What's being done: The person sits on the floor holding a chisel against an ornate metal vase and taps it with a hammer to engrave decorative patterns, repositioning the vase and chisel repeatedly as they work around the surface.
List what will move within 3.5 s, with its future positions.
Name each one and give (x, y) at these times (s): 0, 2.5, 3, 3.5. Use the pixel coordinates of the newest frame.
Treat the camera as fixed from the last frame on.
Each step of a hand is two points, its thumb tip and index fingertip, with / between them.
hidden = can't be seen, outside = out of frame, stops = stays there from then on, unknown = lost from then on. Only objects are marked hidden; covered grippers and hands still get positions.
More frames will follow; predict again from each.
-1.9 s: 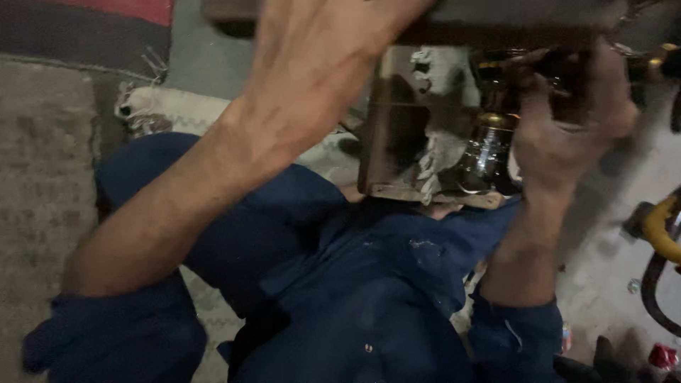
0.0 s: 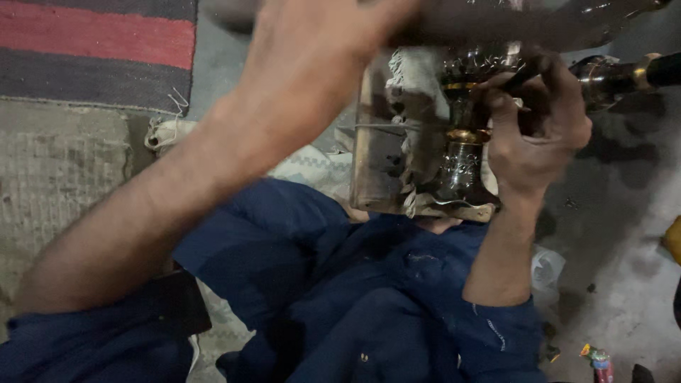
wooden mallet stick: (410, 21) outside outside outside
dark metal chisel: (519, 78) (533, 81) (546, 81) (559, 81)
left hand: (363, 18)/outside outside outside (448, 24)/outside
right hand: (499, 86)/(529, 58) (517, 84)/(552, 59) (526, 84)/(572, 60) (540, 89)/(583, 55)

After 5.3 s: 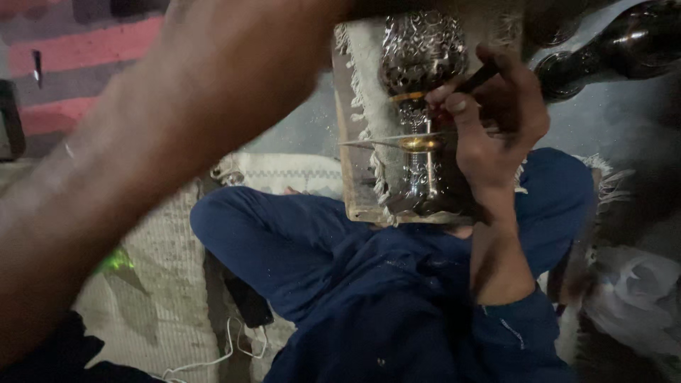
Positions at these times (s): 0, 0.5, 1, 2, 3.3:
wooden mallet stick: (356, 6) outside (324, 101) (288, 200) (288, 126)
dark metal chisel: (472, 82) (479, 80) (488, 73) (579, 133) (381, 105)
engraved metal vase: (421, 77) (421, 77) (421, 77) (427, 68) (367, 108)
left hand: (303, 36)/(318, 41) (319, 14)/outside unknown
right hand: (457, 87)/(479, 55) (462, 87)/(498, 54) (480, 92)/(522, 48) (560, 130)/(590, 117) (385, 107)/(366, 88)

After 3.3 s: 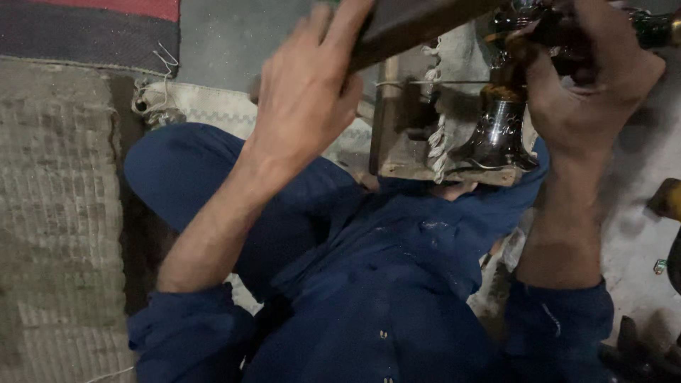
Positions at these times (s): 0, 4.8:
wooden mallet stick: (378, 37) outside
dark metal chisel: (545, 28) (614, 22)
left hand: (348, 76)/outside outside
right hand: (527, 35)/outside (582, 29)/outside

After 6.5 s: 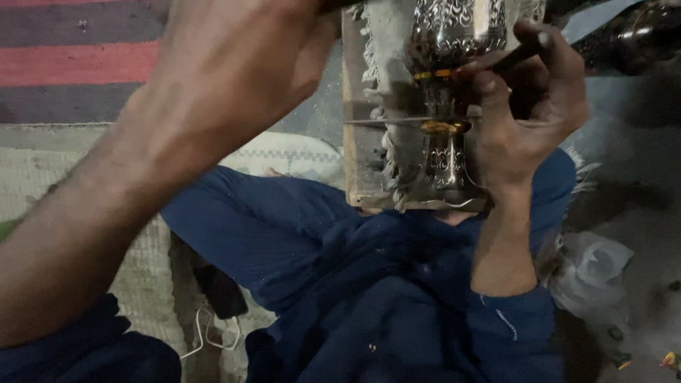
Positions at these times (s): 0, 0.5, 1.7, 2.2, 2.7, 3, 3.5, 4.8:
wooden mallet stick: (340, 3) (346, 1) outside outside outside outside hidden (296, 187)
dark metal chisel: (509, 60) (522, 58) (510, 62) (514, 57) (521, 55) (527, 58) (537, 50) (517, 75)
left hand: (308, 12)/(311, 21) (298, 31)/(321, 10) outside unknown
right hand: (487, 64)/(521, 34) (495, 64)/(535, 33) (498, 62)/(530, 32) (501, 64)/(539, 18) (503, 63)/(539, 24) (507, 64)/(558, 24) (533, 62)/(562, 30) (504, 84)/(535, 55)

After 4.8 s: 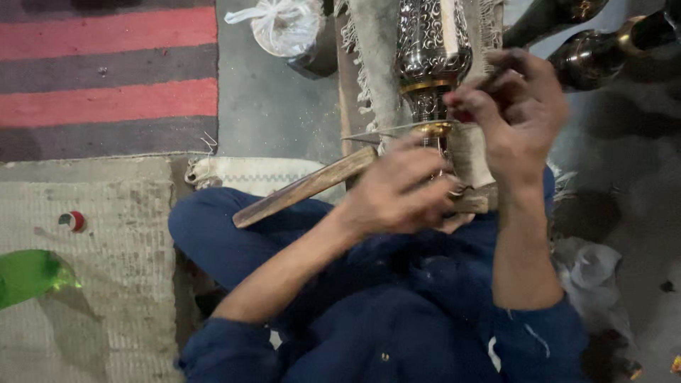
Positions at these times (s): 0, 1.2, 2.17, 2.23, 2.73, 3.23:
wooden mallet stick: (305, 187) (312, 84) (307, 73) (297, 72) (303, 65) (318, 55)
dark metal chisel: (484, 83) (422, 85) (422, 81) (422, 80) (442, 74) (452, 75)
engraved metal vase: (432, 64) (427, 77) stops
left hand: (441, 193)/(442, 179) (289, 120)/(287, 58) (270, 92)/(300, 50) (270, 84)/(300, 46) (275, 82)/(296, 37) (284, 82)/(298, 34)
right hand: (474, 91)/(496, 67) (415, 91)/(423, 67) (418, 86)/(420, 62) (421, 85)/(421, 61) (429, 82)/(440, 59) (440, 82)/(455, 54)

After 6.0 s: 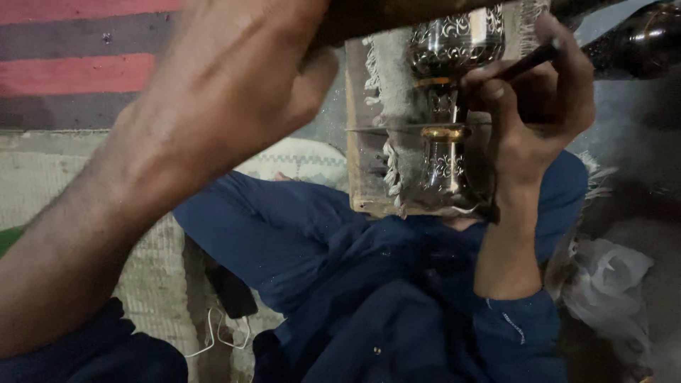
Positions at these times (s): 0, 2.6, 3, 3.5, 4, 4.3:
wooden mallet stick: (356, 17) hidden (307, 180) (301, 184) (301, 184) (308, 177)
dark metal chisel: (516, 69) (535, 62) (607, 84) (613, 104) (493, 77) (451, 87)
right hand: (494, 75)/(541, 37) (530, 72)/(566, 38) (597, 87)/(621, 72) (584, 108)/(615, 88) (474, 86)/(501, 55) (442, 88)/(458, 57)

